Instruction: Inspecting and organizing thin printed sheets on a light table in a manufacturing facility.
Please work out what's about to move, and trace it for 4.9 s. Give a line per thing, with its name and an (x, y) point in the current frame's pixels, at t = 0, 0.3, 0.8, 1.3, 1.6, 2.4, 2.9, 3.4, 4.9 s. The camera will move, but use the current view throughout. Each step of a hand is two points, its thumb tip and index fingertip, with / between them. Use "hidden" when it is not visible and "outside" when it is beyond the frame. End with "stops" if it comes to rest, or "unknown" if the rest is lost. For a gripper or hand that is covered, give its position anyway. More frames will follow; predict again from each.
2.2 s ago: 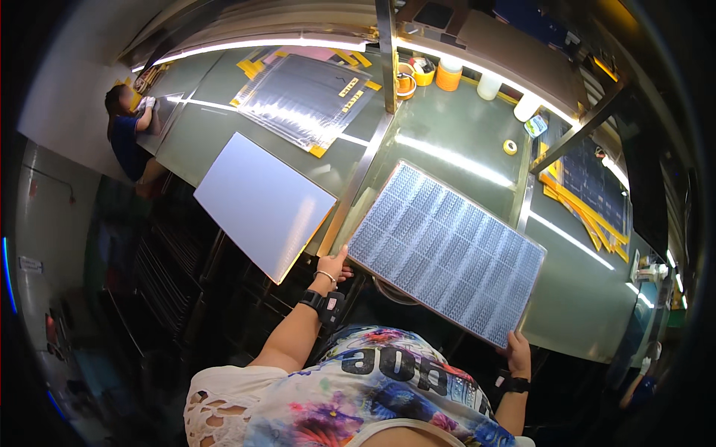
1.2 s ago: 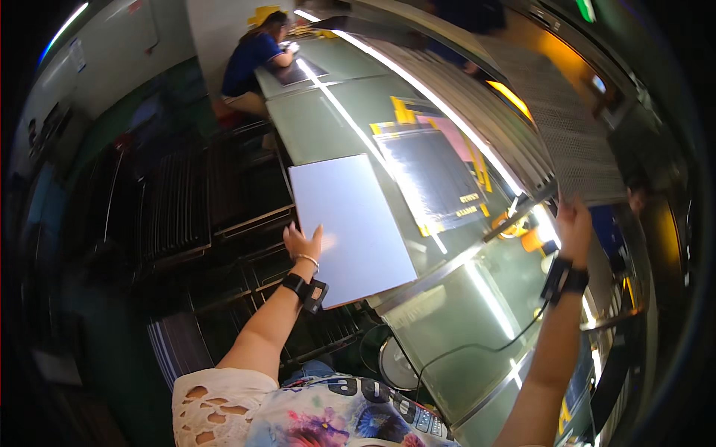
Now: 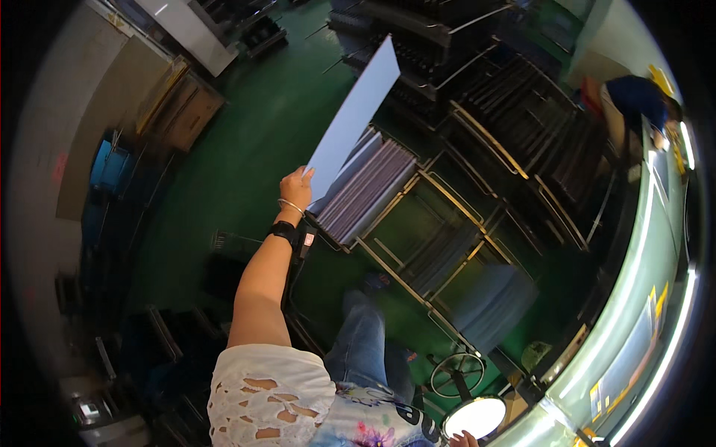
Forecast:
plain pale lavender panel: (354, 117) (343, 134) (351, 161) (359, 162) (357, 163) hidden hidden hidden hidden
left hand: (312, 169)/(307, 168) (313, 179)/(309, 180) (319, 201)/(321, 199) (325, 199)/(326, 199) (322, 202)/(324, 200) (339, 261)/(331, 262) (492, 270)/(486, 264) (523, 391)/(524, 383) outside
right hand: (453, 443)/(458, 436) (441, 421)/(444, 413) (451, 398)/(450, 391) (445, 393)/(446, 387) (443, 392)/(443, 388) outside/(402, 443) (285, 443)/(287, 441) (198, 400)/(195, 399) (100, 430)/(98, 424)

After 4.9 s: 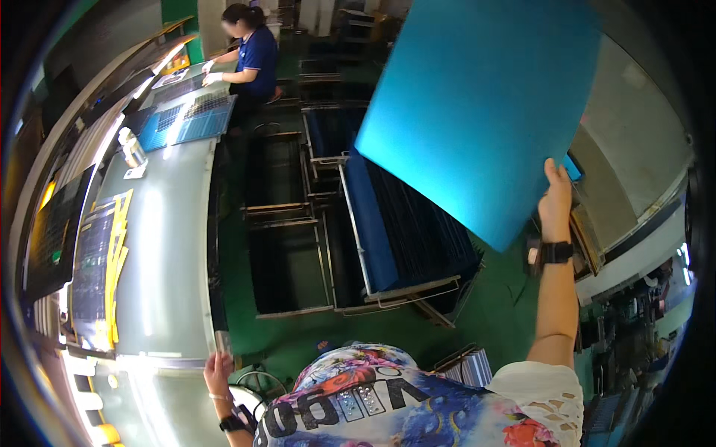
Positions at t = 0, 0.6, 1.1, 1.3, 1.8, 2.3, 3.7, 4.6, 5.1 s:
plain blue panel: (487, 106) (247, 206) (203, 368) (203, 395) (200, 409) (207, 411) stops
plain blue panel: (56, 232) (56, 232) (56, 232) (56, 232) (56, 232) (71, 226) (162, 266) stops
clear film with black printed patterns: (56, 232) (56, 232) (56, 232) (56, 232) (56, 232) (71, 226) (167, 265) (130, 245) (143, 252)
left hand: (217, 355)/(221, 352) (168, 318)/(195, 301) outside outside (264, 427)/(230, 424) (269, 431)/(237, 423) (205, 351)/(179, 339) (214, 303)/(181, 288) (149, 328)/(164, 317)
right hand: (550, 159)/(546, 153) (307, 271)/(305, 253) (254, 355)/(250, 354) (266, 368)/(271, 374) (94, 210)/(103, 222) (106, 233)/(99, 224) (253, 269)/(257, 264) (163, 207)/(160, 210) (225, 196)/(221, 202)

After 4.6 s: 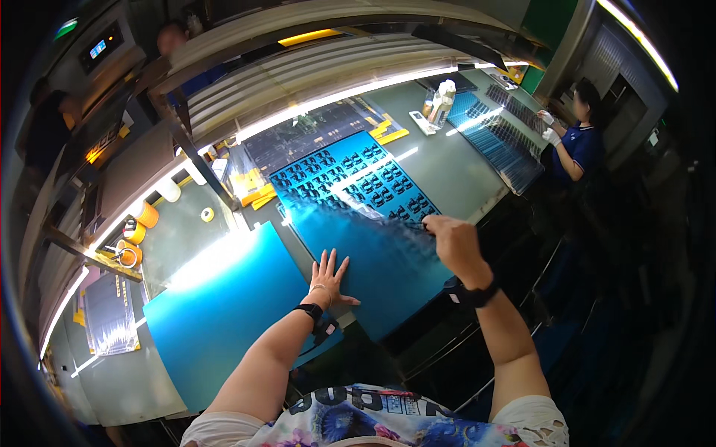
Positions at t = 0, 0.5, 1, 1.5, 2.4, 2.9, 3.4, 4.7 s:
clear film with black printed patterns: (360, 196) (369, 225) (398, 267) (242, 315) (242, 326) stops
left hand: (356, 301)/(348, 257) (284, 246)/(304, 248) (331, 259)/(327, 261) (179, 384)/(181, 383) (192, 415)/(191, 419) (171, 396)/(173, 398) (200, 414)/(199, 418) (192, 398)/(177, 383)
right hand: (435, 226)/(428, 224) (489, 300)/(480, 298) (466, 313)/(458, 314) (377, 334)/(366, 332) (355, 330)/(358, 331) (362, 328)/(367, 330) (367, 321)/(371, 321) (283, 234)/(281, 219)

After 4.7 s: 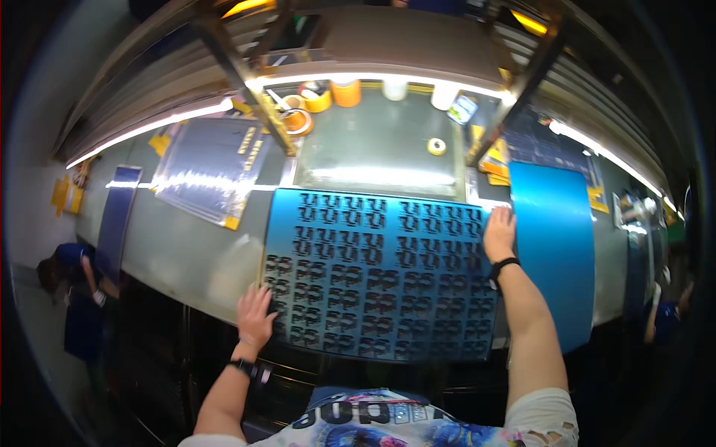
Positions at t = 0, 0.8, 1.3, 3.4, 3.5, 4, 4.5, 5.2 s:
plain blue panel: (554, 251) (554, 251) (554, 251) (561, 305) (577, 334) (572, 360) (564, 320) (560, 292)
clear film with black printed patterns: hidden hidden hidden hidden hidden (572, 360) (561, 314) (557, 290)
right hand: (492, 224)/(498, 209) (495, 307)/(502, 283) (475, 370)/(494, 348) (546, 370)/(547, 364) (570, 383)/(572, 378) (548, 425)/(553, 415) (494, 365)/(516, 353) (518, 339)/(517, 333)

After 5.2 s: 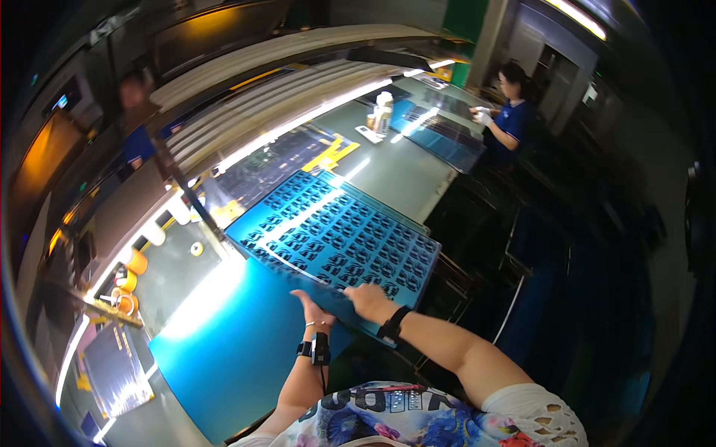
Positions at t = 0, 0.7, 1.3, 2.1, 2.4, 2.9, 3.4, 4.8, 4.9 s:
clear film with black printed patterns: (336, 240) (286, 244) (271, 327) (244, 350) (241, 349) (241, 351) (234, 351) (229, 357) (225, 357)
left hand: (292, 291)/(318, 288) (245, 289)/(281, 282) (198, 350)/(197, 351) (176, 404)/(178, 406) (175, 402)/(177, 404) (174, 403)/(176, 404) (173, 400)/(176, 403) (160, 364)/(155, 355) (158, 365)/(153, 358)
right hand: (351, 295)/(348, 293) (400, 305)/(382, 304) (362, 366)/(350, 359) (360, 343)/(364, 341) (359, 338)/(363, 334) (361, 342)/(367, 340) (355, 340)/(362, 336) (370, 346)/(371, 337) (353, 340)/(343, 324)

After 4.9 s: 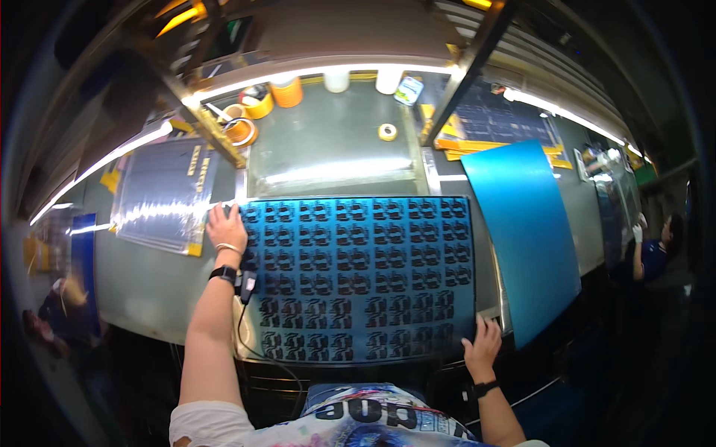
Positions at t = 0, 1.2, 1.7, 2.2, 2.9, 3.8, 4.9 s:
plain blue panel: (356, 279) (356, 279) (356, 279) (366, 272) (585, 187) (642, 107) hidden
plain blue panel: (526, 235) (526, 235) (526, 235) (526, 235) (526, 235) (526, 235) (547, 295)
clear film with black printed patterns: (356, 279) (375, 278) (360, 278) (374, 279) (616, 216) (642, 107) hidden
left hand: (238, 217)/(236, 205) (247, 215)/(228, 200) (242, 344)/(227, 338) (223, 331)/(235, 337) (181, 278)/(191, 248) (521, 217)/(525, 209) (502, 295)/(506, 290)
right hand: (469, 338)/(477, 320) (470, 359)/(475, 339) (469, 339)/(467, 344) (469, 318)/(464, 317) (574, 344)/(579, 316) (589, 247)/(590, 245) outside

